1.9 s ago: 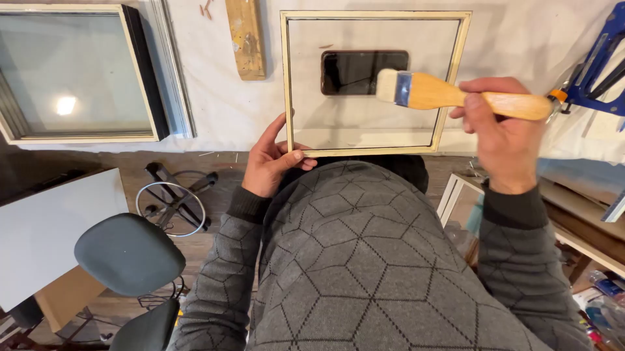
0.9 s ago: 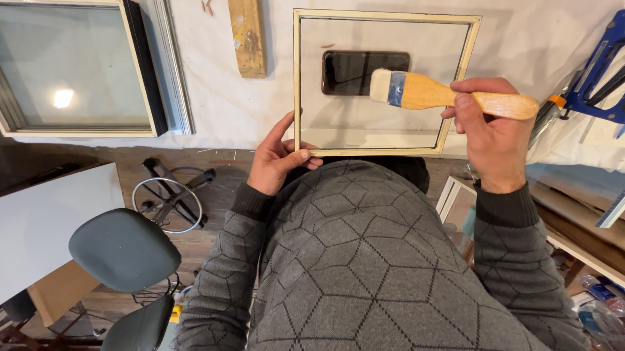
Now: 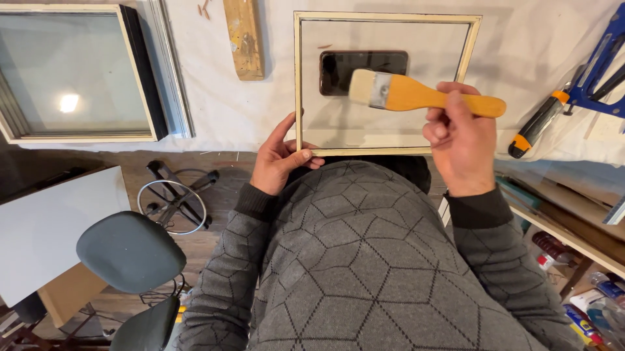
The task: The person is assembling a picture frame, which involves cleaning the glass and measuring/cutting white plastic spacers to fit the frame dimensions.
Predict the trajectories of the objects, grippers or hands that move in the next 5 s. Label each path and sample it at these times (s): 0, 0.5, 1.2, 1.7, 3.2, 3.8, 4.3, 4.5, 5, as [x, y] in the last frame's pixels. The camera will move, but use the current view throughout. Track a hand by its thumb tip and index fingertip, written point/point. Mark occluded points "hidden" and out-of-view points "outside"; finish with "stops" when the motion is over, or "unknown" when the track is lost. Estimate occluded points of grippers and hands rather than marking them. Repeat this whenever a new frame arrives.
flat brush with wooden handle: [428, 98] [506, 194] [455, 212] [464, 125] [469, 216] [471, 98] [442, 99] [436, 99] [543, 160]
right hand: [457, 95]/[444, 88] [538, 196]/[518, 201] [447, 207]/[441, 209] [486, 129]/[484, 128] [473, 203]/[470, 215] [480, 95]/[480, 94] [450, 96]/[449, 90] [444, 98]/[446, 91] [596, 155]/[564, 172]

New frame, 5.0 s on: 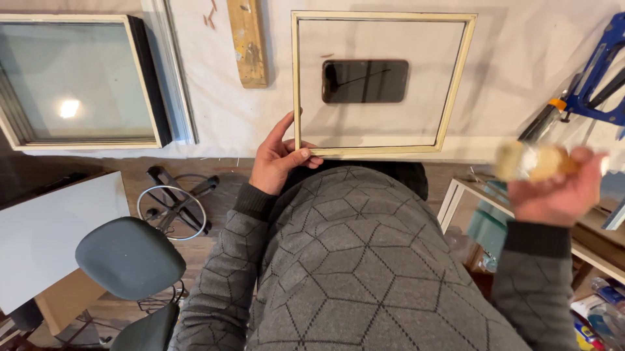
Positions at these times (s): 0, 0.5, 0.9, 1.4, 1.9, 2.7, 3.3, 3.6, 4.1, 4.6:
flat brush with wooden handle: [547, 162] [467, 197] [533, 170] [434, 99] [478, 99] [407, 146] [456, 78] [420, 96] [586, 110] [458, 204]
right hand: [600, 157]/[568, 174] [470, 200]/[461, 202] [565, 159]/[547, 175] [434, 100]/[433, 92] [492, 97]/[488, 98] [393, 157]/[420, 149] [463, 70]/[457, 71] [416, 98]/[421, 86] outside/[611, 129] [450, 206]/[440, 206]

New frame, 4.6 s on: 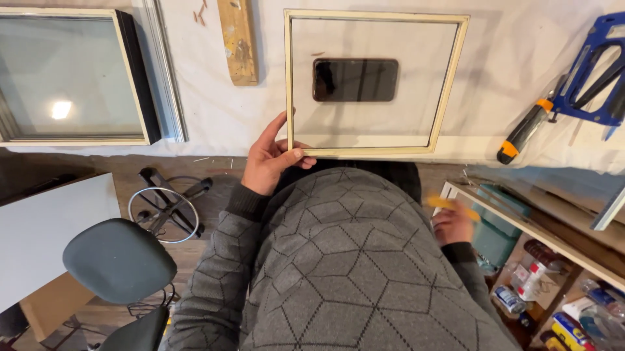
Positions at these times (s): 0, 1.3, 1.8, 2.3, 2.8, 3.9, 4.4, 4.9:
flat brush with wooden handle: [451, 207] [453, 137] [370, 129] [449, 101] [403, 112] [345, 110] [350, 85] [351, 63]
right hand: [443, 209]/[434, 209] [433, 139]/[448, 126] [345, 134]/[358, 127] [443, 100]/[435, 83] [392, 116]/[383, 101] [347, 114]/[350, 99] [343, 105]/[351, 75] [341, 74]/[358, 54]

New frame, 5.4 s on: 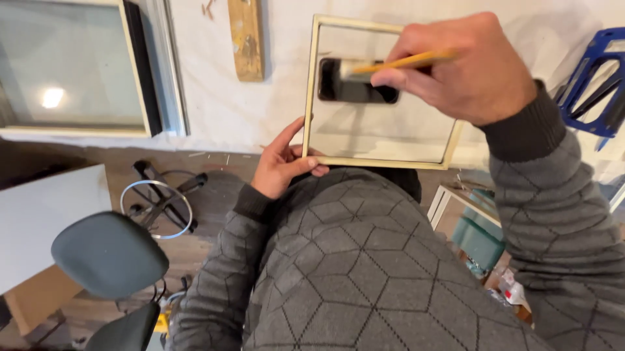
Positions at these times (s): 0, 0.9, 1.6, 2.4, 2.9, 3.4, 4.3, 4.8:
light wooden picture frame with glass: [389, 94] [383, 91] [378, 93] [376, 90] [375, 88] stops
flat brush with wooden handle: [400, 63] [448, 70] [511, 77] [532, 96] [454, 115] [512, 124] [476, 139] [439, 126]
left hand: [311, 161]/[305, 117] [306, 159]/[299, 116] [303, 157]/[295, 114] [302, 156]/[292, 113] stops
right hand: [380, 81]/[400, 65] [439, 70]/[455, 64] [473, 82]/[489, 85] [507, 88]/[512, 105] [454, 101]/[460, 114] [495, 108]/[498, 124] [459, 144]/[477, 136] [417, 137]/[440, 124]

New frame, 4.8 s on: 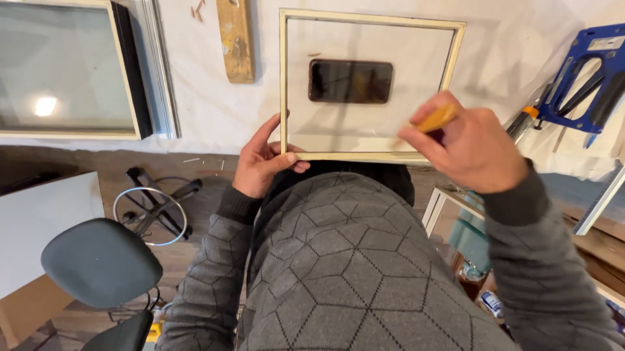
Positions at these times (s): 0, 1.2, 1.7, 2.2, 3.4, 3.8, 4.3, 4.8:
flat brush with wooden handle: [428, 125] [368, 88] [402, 103] [470, 97] [509, 59] [426, 44] [414, 97] [369, 119]
right hand: [406, 136]/[429, 123] [358, 95]/[377, 80] [387, 115]/[397, 103] [472, 96]/[480, 81] [522, 46]/[497, 56] [442, 17]/[429, 34] [412, 96]/[399, 96] [367, 121]/[363, 113]

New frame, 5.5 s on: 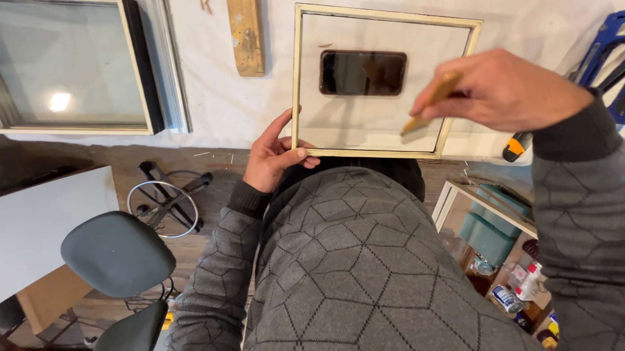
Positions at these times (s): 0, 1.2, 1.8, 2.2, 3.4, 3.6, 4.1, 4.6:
flat brush with wooden handle: [430, 104] [456, 90] [446, 95] [427, 100] [389, 98] [439, 101] [461, 115] [431, 109]
right hand: [429, 117]/[416, 110] [474, 81]/[464, 80] [456, 90]/[453, 86] [462, 96]/[446, 93] [400, 113]/[396, 96] [445, 112]/[440, 99] [474, 127]/[469, 112] [440, 122]/[437, 108]

